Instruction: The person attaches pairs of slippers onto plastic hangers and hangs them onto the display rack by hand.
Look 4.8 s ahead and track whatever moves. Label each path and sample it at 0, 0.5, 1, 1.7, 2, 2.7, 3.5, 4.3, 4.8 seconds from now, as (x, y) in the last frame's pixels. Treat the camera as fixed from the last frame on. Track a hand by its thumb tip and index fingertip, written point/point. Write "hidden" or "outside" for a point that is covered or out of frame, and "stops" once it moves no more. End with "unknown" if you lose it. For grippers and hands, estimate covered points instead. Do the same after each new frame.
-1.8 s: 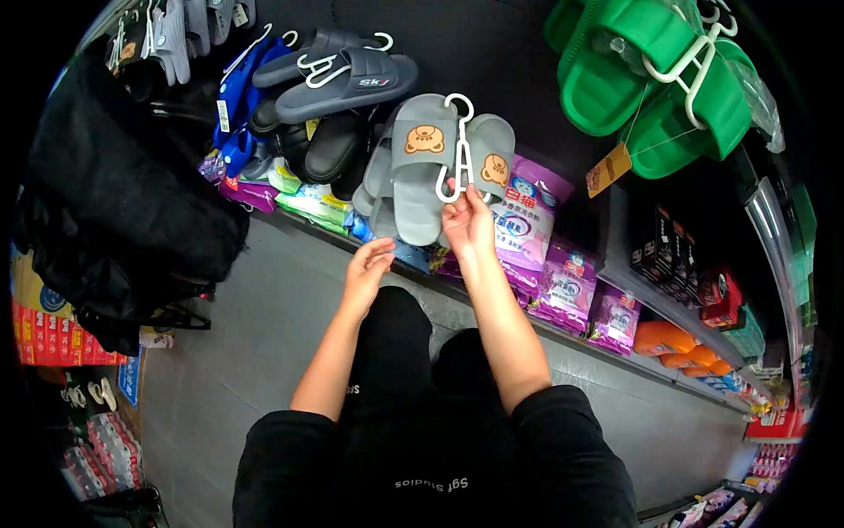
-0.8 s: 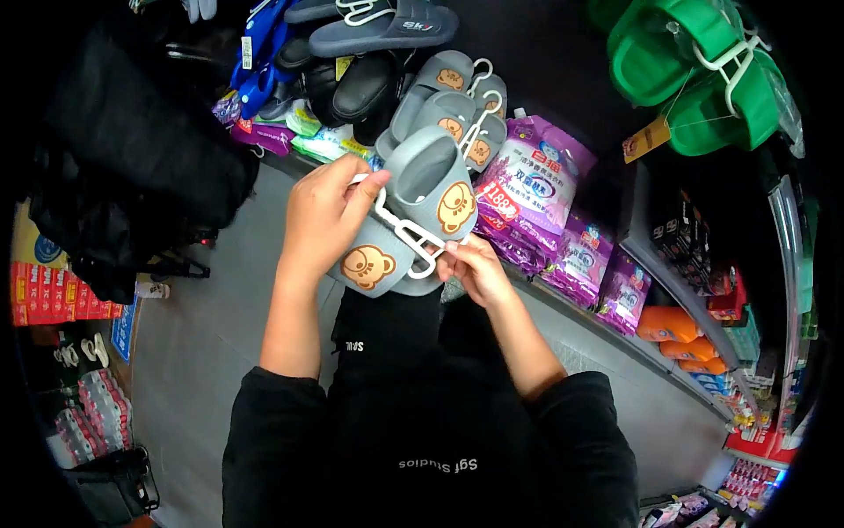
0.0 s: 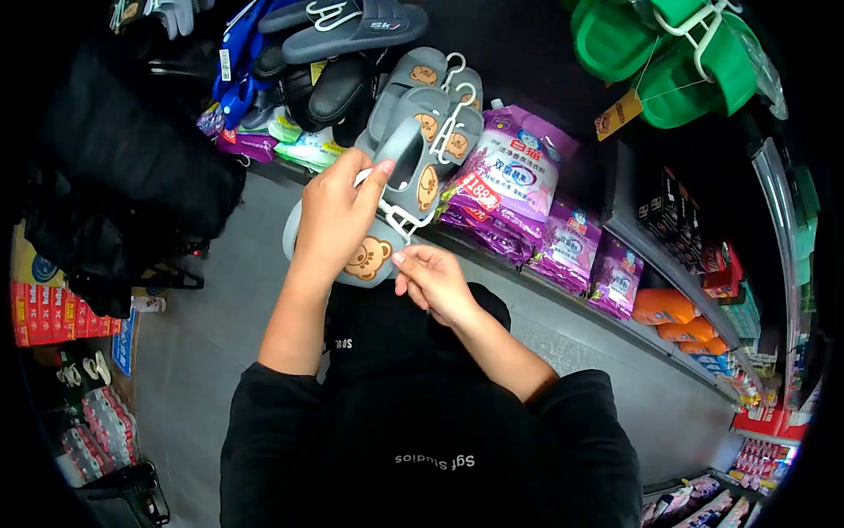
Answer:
gray bear slippers on white hanger: (393, 214) (397, 213) (387, 221) (356, 201) (333, 84) outside outside outside outside
left hand: (386, 164)/(366, 182) (375, 156)/(355, 171) (412, 169)/(380, 167) (339, 85)/(337, 83) outside unknown
right hand: (395, 254)/(395, 265) (419, 260)/(416, 267) (428, 209)/(434, 154) (384, 89)/(409, 85) outside unknown

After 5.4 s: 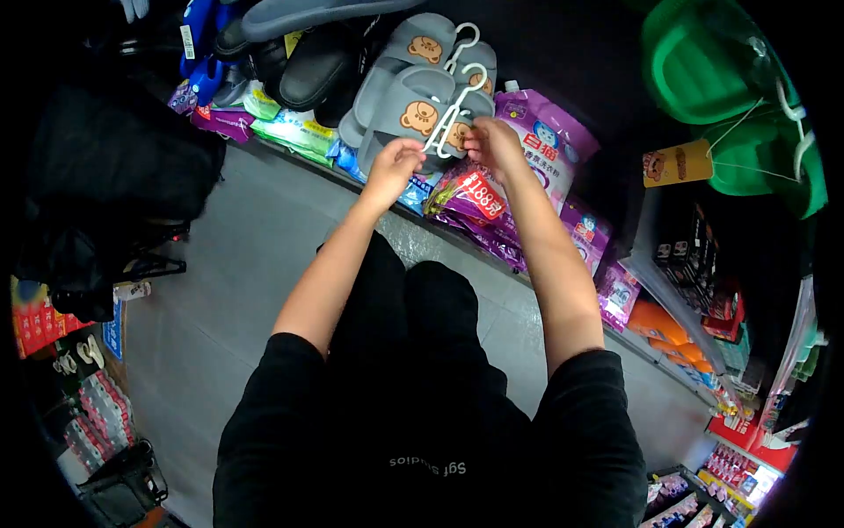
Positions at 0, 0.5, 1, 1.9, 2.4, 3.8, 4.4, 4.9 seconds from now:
gray bear slippers on white hanger: (429, 125) (440, 119) (426, 135) (327, 143) (299, 91) outside outside hidden
left hand: (418, 155)/(423, 146) (452, 94)/(450, 79) (431, 110)/(429, 98) (342, 3)/(362, 14) unknown
right hand: (477, 121)/(471, 123) (464, 99)/(459, 95) (433, 109)/(434, 110) (427, 28)/(423, 18) unknown

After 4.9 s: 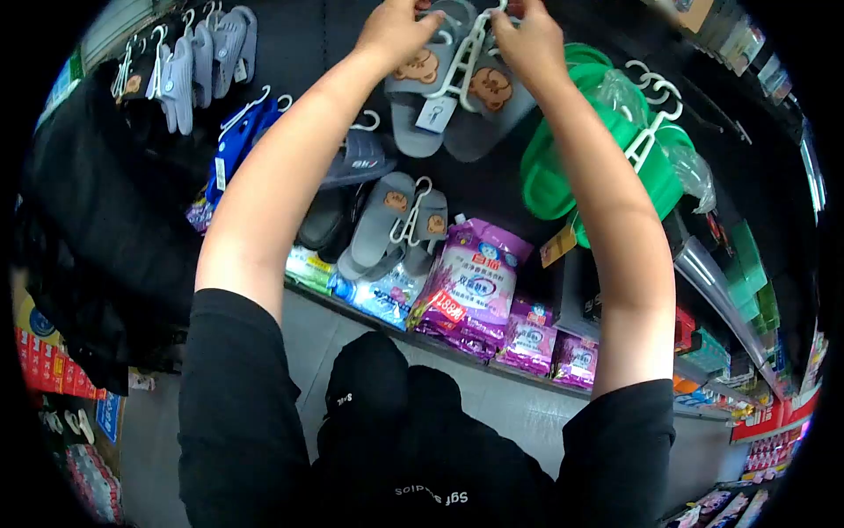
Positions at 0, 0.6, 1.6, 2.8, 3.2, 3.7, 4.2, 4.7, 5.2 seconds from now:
gray bear slippers on white hanger: (451, 87) (448, 153) stops
gray bear slippers on white hanger: (402, 224) (402, 224) (401, 221) (403, 231) (397, 242) (368, 277) (349, 363) (358, 337) (433, 223)
left hand: (437, 14)/outside (348, 256)/(353, 257) (395, 230)/(392, 218) (389, 239)/(380, 231) (383, 246)/(385, 247) (349, 295)/(352, 303) (356, 363)/(350, 358) (367, 317)/(370, 312) (424, 43)/(425, 80)
right hand: (496, 9)/(509, 1) (447, 250)/(444, 250) (422, 192)/(426, 189) (425, 203)/(422, 199) (412, 211)/(412, 210) (379, 261)/(379, 259) (355, 352)/(362, 347) (391, 337)/(395, 303) (478, 108)/(490, 108)

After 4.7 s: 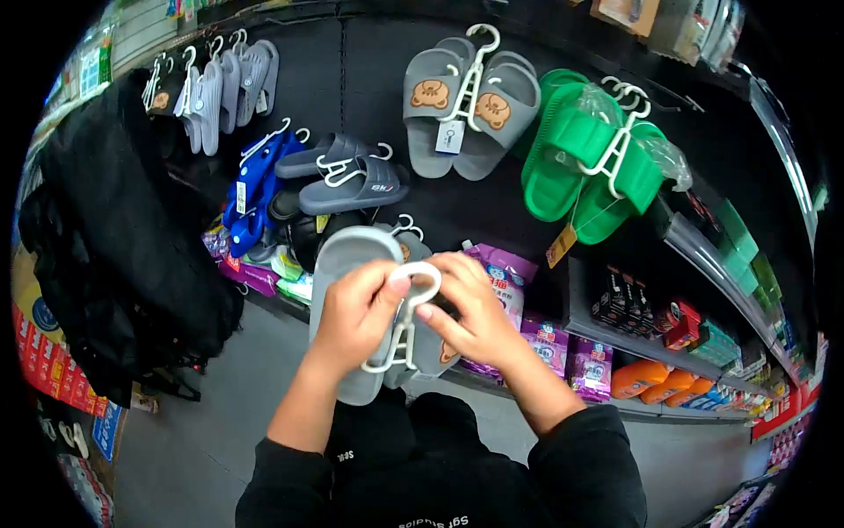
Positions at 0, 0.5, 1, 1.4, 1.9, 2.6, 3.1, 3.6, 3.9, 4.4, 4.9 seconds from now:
gray bear slippers on white hanger: (389, 317) (455, 205) (463, 136) (459, 128) (460, 128) (466, 125) (458, 125) stops
left hand: (404, 280)/(404, 284) (450, 60)/(450, 87) (471, 15)/(467, 35) (476, 27)/(474, 46) (465, 35)/(462, 39) (461, 111)/(465, 81) (445, 160)/(435, 117) (344, 422)/(330, 412) (346, 425)/(324, 416) (370, 443)/(341, 417) (349, 478)/(332, 464)
right hand: (422, 310)/(425, 280) (490, 104)/(496, 108) (497, 41)/(501, 50) (495, 52)/(497, 67) (495, 59)/(511, 59) (462, 128)/(474, 78) (453, 180)/(463, 133) (454, 412)/(454, 403) (416, 366)/(415, 359) (411, 403)/(414, 400) (242, 314)/(253, 319)

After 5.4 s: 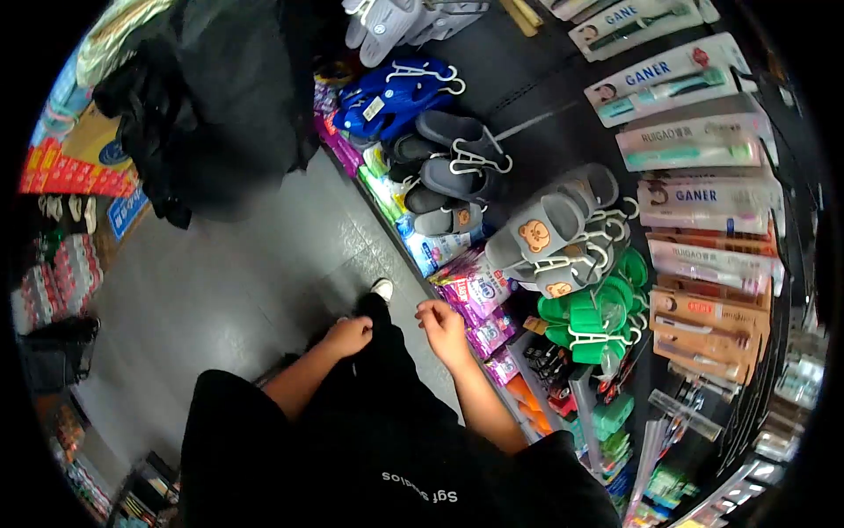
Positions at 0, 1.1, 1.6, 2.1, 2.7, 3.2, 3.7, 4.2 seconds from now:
blue-gray SKY slippers on white hanger: (460, 158) (460, 158) (460, 158) (460, 158) (454, 154) (463, 182) (460, 266) (478, 276)
left hand: (370, 332)/(369, 326) (324, 203)/(330, 204) (322, 217)/(327, 219) (325, 213)/(329, 214) (306, 254)/(308, 250) (311, 252)/(313, 247) (347, 237)/(352, 229) (414, 203)/(415, 188)
right hand: (424, 309)/(418, 308) (406, 233)/(399, 234) (415, 226)/(408, 227) (449, 187)/(442, 189) (473, 141)/(478, 171) (485, 184)/(482, 187) (472, 268)/(467, 270) (485, 271)/(485, 277)

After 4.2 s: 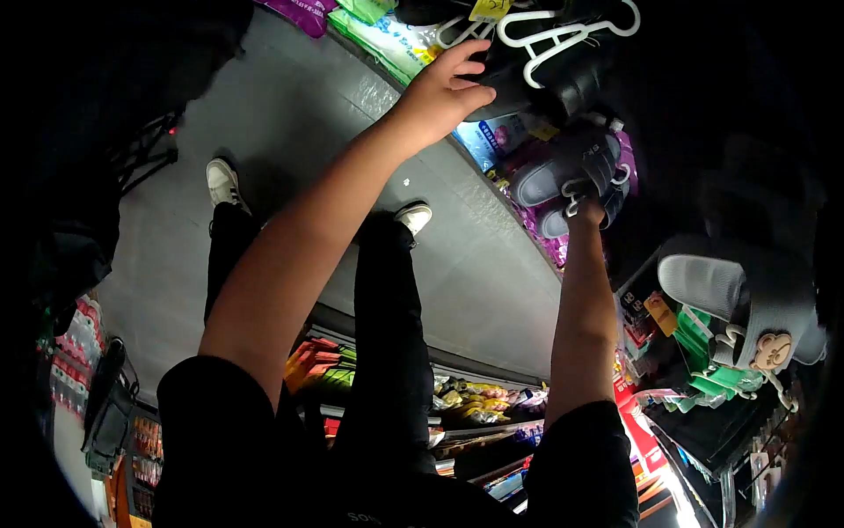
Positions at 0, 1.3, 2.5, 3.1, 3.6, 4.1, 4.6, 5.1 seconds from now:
blue-gray SKY slippers on white hanger: (575, 182) (589, 206) stops
black SKY slippers on white hanger: (541, 59) (585, 53) outside hidden hidden hidden hidden hidden
left hand: (493, 94)/(486, 48) (522, 44)/(523, 46) (375, 508)/(380, 457) unknown
right hand: (589, 178)/(583, 180) (642, 18)/(642, 23) outside unknown

